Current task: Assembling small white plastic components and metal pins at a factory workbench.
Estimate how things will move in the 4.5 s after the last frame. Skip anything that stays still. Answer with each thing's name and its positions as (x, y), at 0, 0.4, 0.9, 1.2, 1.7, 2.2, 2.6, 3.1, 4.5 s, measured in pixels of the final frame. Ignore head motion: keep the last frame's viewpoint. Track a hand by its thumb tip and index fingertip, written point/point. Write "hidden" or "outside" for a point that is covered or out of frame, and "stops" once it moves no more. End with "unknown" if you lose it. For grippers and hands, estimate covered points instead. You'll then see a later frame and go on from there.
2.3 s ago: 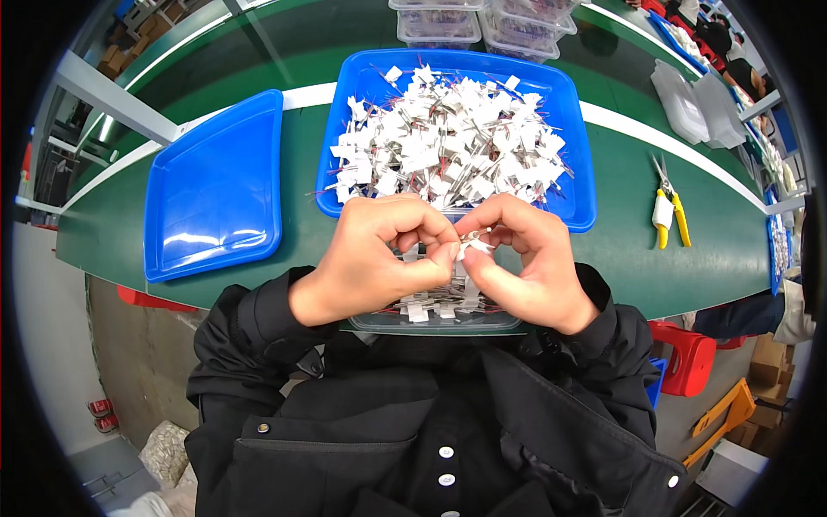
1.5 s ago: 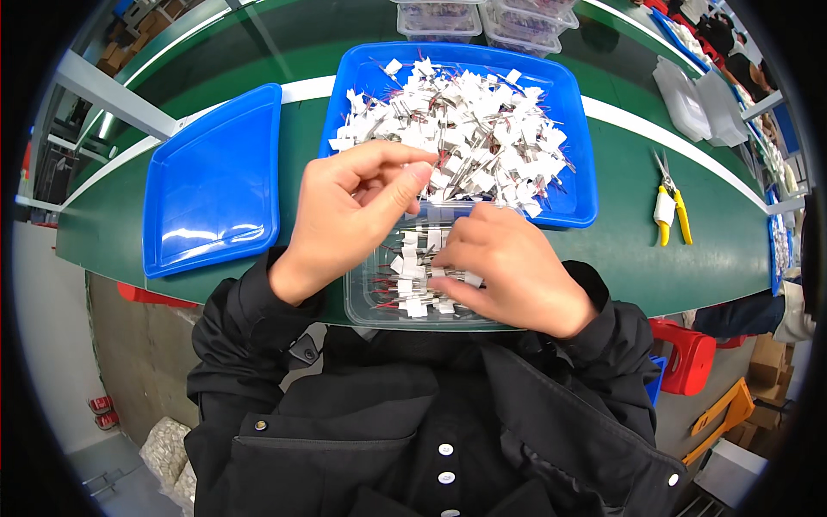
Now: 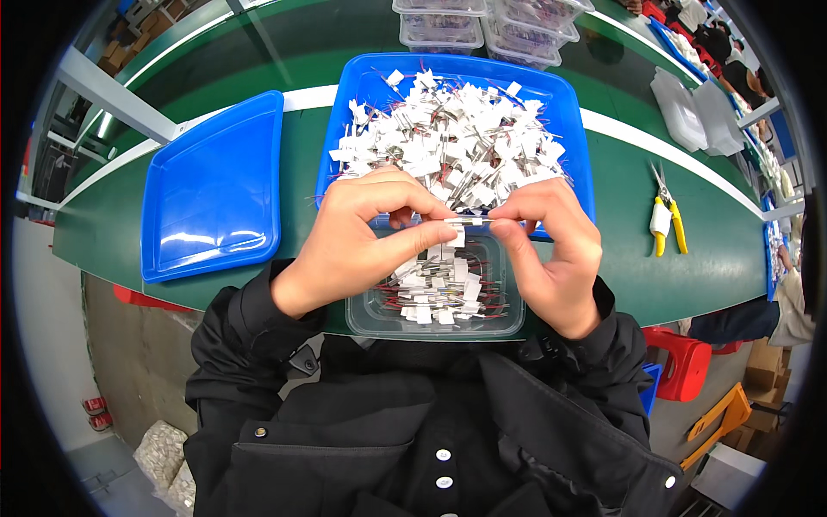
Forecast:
white tagged component with metal pins: (461, 225) (467, 241) (468, 236) (462, 230) (457, 240) stops
left hand: (440, 237)/(444, 219) (451, 246)/(456, 228) (454, 237)/(450, 221) (448, 246)/(447, 234) (442, 255)/(443, 239) (443, 255)/(443, 241) (434, 255)/(438, 242) (440, 249)/(440, 242) (439, 249)/(432, 242)
right hand: (492, 226)/(499, 217) (477, 251)/(468, 243) (469, 249)/(469, 244) (469, 247)/(474, 239) (459, 253)/(468, 246) stops

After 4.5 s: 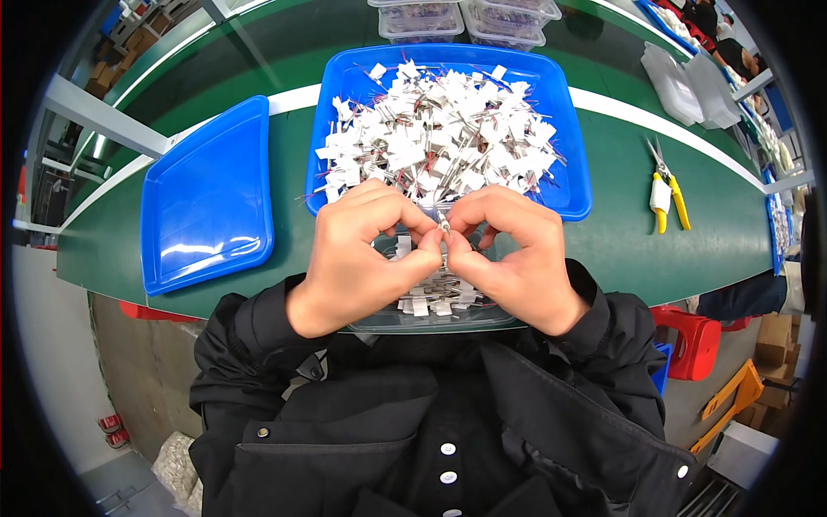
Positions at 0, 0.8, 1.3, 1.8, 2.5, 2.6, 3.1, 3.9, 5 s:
white tagged component with metal pins: (445, 227) (458, 245) hidden hidden hidden hidden hidden hidden hidden
white tagged component with metal pins: hidden hidden hidden (450, 229) (457, 231) (458, 233) (457, 237) (447, 227) (433, 293)
left hand: (430, 240)/(422, 233) (430, 253)/(435, 244) (419, 208)/(406, 195) (433, 250)/(426, 236) (434, 238)/(431, 218) (436, 240)/(430, 221) (437, 244)/(429, 226) (431, 239)/(426, 234) (401, 176)/(403, 166)
right hand: (452, 239)/(458, 228) (463, 258)/(459, 229) (459, 233)/(456, 206) (458, 233)/(454, 214) (468, 243)/(456, 233) (465, 243)/(455, 236) (465, 250)/(455, 242) (453, 240)/(459, 234) (438, 288)/(444, 275)

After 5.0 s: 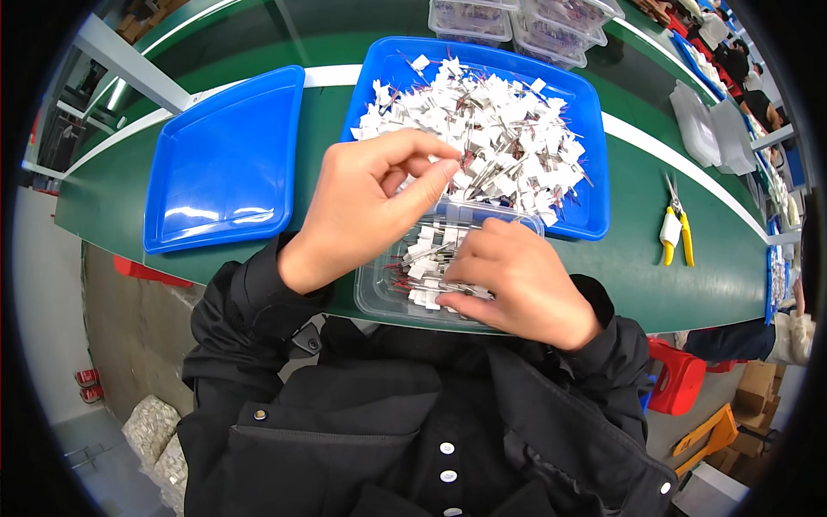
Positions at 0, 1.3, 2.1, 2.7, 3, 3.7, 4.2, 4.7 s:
white tagged component with metal pins: (465, 158) (487, 232) (470, 231) (479, 226) (476, 237) (480, 236) (483, 241) (481, 255)
left hand: (439, 168)/(442, 159) (471, 235)/(471, 222) (459, 249)/(460, 233) (458, 239)/(458, 227) (452, 238)/(456, 232) (457, 237)/(457, 232) (459, 245)/(459, 241) (456, 257)/(462, 249)
right hand: (455, 285)/(463, 273) (486, 241)/(479, 235) (475, 245)/(480, 238) (479, 243)/(485, 235) (479, 245)/(484, 241) (483, 244)/(485, 240) (481, 250)/(488, 245) (482, 264)/(486, 259)

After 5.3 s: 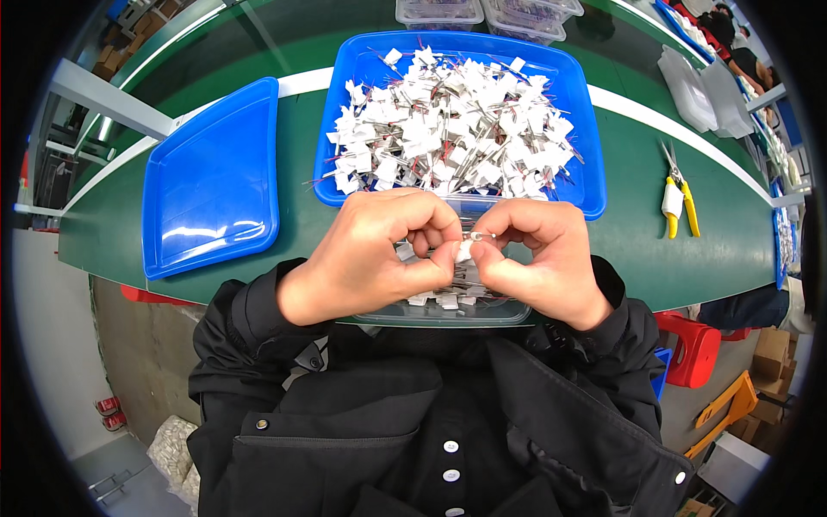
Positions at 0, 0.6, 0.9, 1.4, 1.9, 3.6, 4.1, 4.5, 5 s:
white tagged component with metal pins: (469, 243) (470, 251) (470, 247) (468, 246) (471, 261) (503, 131) (553, 82) (550, 110) (611, 107)
left hand: (448, 251)/(446, 246) (455, 260)/(447, 248) (449, 257)/(447, 252) (453, 254)/(447, 245) (440, 265)/(443, 258) (339, 164)/(344, 153) unknown
right hand: (468, 255)/(473, 249) (468, 263)/(478, 254) (470, 261)/(475, 251) (465, 258)/(472, 248) (472, 273)/(479, 263) (491, 131)/(498, 136) (537, 95)/(531, 100) (541, 115)/(532, 121) (611, 109)/(611, 104)

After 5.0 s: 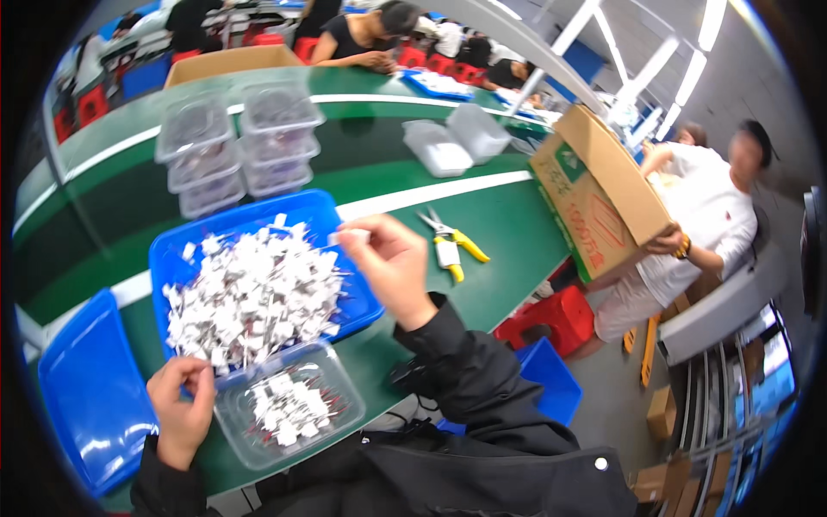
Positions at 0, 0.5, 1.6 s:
right hand: (336, 241)/(336, 236) (289, 270)/(305, 267) (262, 28)/outside

